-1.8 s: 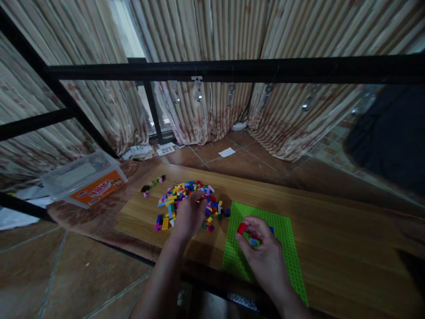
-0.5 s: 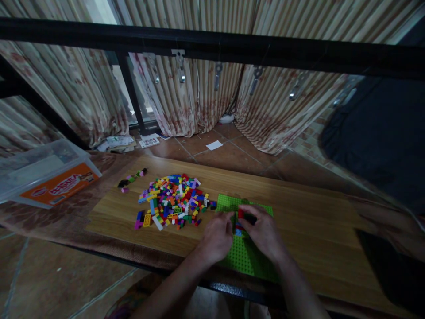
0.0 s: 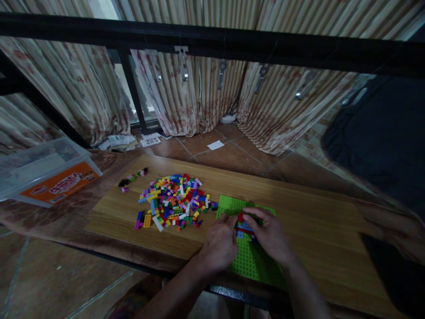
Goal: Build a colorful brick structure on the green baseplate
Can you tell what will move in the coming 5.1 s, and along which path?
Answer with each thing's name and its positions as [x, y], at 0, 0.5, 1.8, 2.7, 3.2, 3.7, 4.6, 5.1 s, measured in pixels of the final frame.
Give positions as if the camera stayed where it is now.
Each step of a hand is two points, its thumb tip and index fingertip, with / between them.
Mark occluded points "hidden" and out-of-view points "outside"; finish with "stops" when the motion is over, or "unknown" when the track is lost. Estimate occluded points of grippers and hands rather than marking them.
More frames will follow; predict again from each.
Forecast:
light purple brick: hidden hidden hidden [206, 200] [236, 211] [244, 218] [247, 218] [249, 214]
left hand: [233, 230]/[240, 220] [234, 235]/[241, 222] [198, 195]/[204, 200] [205, 204]/[212, 196] [234, 217]/[239, 212] [241, 223]/[243, 203] [240, 227]/[242, 211] [249, 218]/[246, 213]
right hand: [245, 216]/[242, 211] [241, 214]/[239, 213] [205, 196]/[204, 191] [209, 208]/[208, 194] [238, 217]/[235, 206] [248, 223]/[243, 212] [251, 218]/[244, 216] [252, 216]/[247, 211]

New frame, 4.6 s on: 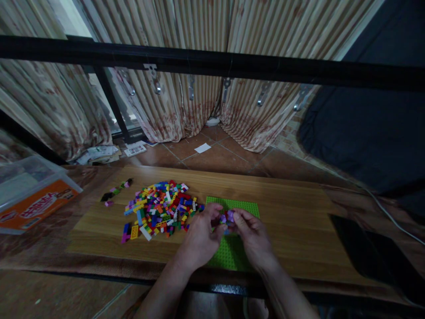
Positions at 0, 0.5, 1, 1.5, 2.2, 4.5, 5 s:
light purple brick: [230, 215] [230, 212] [226, 215] [241, 215] [235, 217] hidden hidden
small purple brick: [223, 218] [223, 213] [220, 217] [199, 210] [198, 211] hidden hidden
left hand: [224, 225]/[225, 210] [230, 216]/[228, 211] [233, 221]/[231, 223] [200, 213]/[203, 215] [197, 216]/[200, 209] unknown
right hand: [232, 215]/[227, 214] [233, 213]/[229, 209] [227, 216]/[226, 214] [240, 218]/[239, 213] [235, 214]/[232, 209] [184, 209]/[178, 208] [177, 205]/[177, 204]

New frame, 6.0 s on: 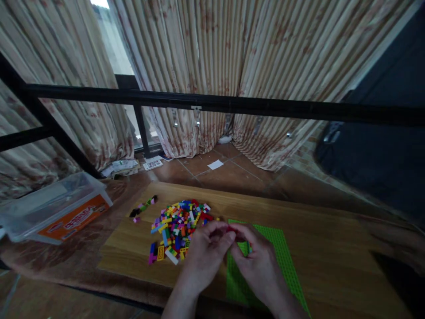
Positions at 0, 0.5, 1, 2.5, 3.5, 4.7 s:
red brick: [230, 230] [261, 264] [264, 242] [216, 250] hidden [226, 259]
left hand: [232, 232]/[234, 231] [264, 260]/[261, 251] [251, 245]/[251, 233] [187, 212]/[188, 209] [137, 213]/[137, 211] [117, 219]/[118, 216]
right hand: [231, 241]/[225, 230] [269, 268]/[264, 259] [272, 245]/[264, 227] [220, 253]/[212, 246] [180, 218]/[178, 212] [199, 230]/[199, 226]

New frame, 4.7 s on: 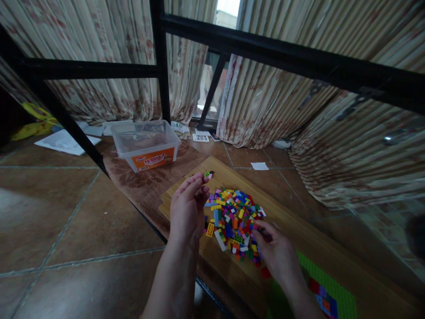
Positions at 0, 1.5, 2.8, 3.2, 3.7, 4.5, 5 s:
light blue long brick piece: hidden hidden [240, 233] [217, 214] [271, 227] [317, 277] [349, 306]
small green brick: hidden hidden [237, 228] [217, 210] [268, 217] [313, 266] hidden
left hand: [205, 180]/[202, 177] [204, 180]/[205, 177] [208, 182]/[211, 177] [206, 180]/[207, 176] [277, 225]/[277, 218] [317, 263]/[310, 268] [347, 298]/[340, 309]
right hand: [255, 229]/[252, 223] [230, 234]/[228, 226] [237, 232]/[236, 223] [214, 212]/[215, 207] [279, 224]/[270, 214] [329, 269]/[309, 253] [363, 304]/[331, 293]

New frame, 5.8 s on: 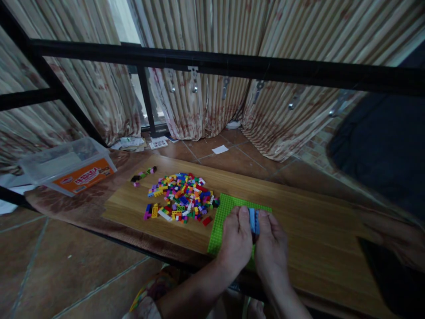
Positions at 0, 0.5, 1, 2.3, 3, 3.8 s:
light blue long brick piece: [253, 220] [248, 217] [248, 216] [231, 215] [209, 220] [204, 223]
small green brick: hidden hidden [236, 211] [209, 202] [198, 214] hidden
left hand: [245, 209]/[252, 222] [242, 206]/[248, 219] [233, 202]/[238, 215] [218, 204]/[216, 210] [198, 216]/[199, 215] [192, 216]/[197, 208]
right hand: [262, 211]/[253, 222] [255, 210]/[246, 216] [250, 209]/[247, 215] [231, 212]/[224, 215] [209, 224]/[202, 217] [212, 228]/[207, 218]

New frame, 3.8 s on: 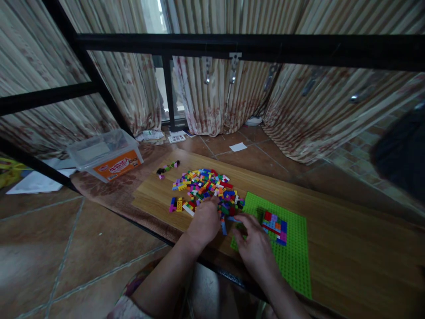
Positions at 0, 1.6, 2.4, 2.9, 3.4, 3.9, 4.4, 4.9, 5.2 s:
orange brick: hidden hidden [196, 184] [309, 218] [295, 220] [290, 215] [291, 216] [288, 217] [290, 219]
right hand: [238, 228]/[232, 218] [249, 236]/[248, 244] [198, 186]/[196, 187] [317, 217]/[312, 215] [291, 223]/[286, 212] [289, 222]/[282, 207] [290, 224]/[281, 207] [289, 217]/[280, 214] [288, 216]/[280, 216]

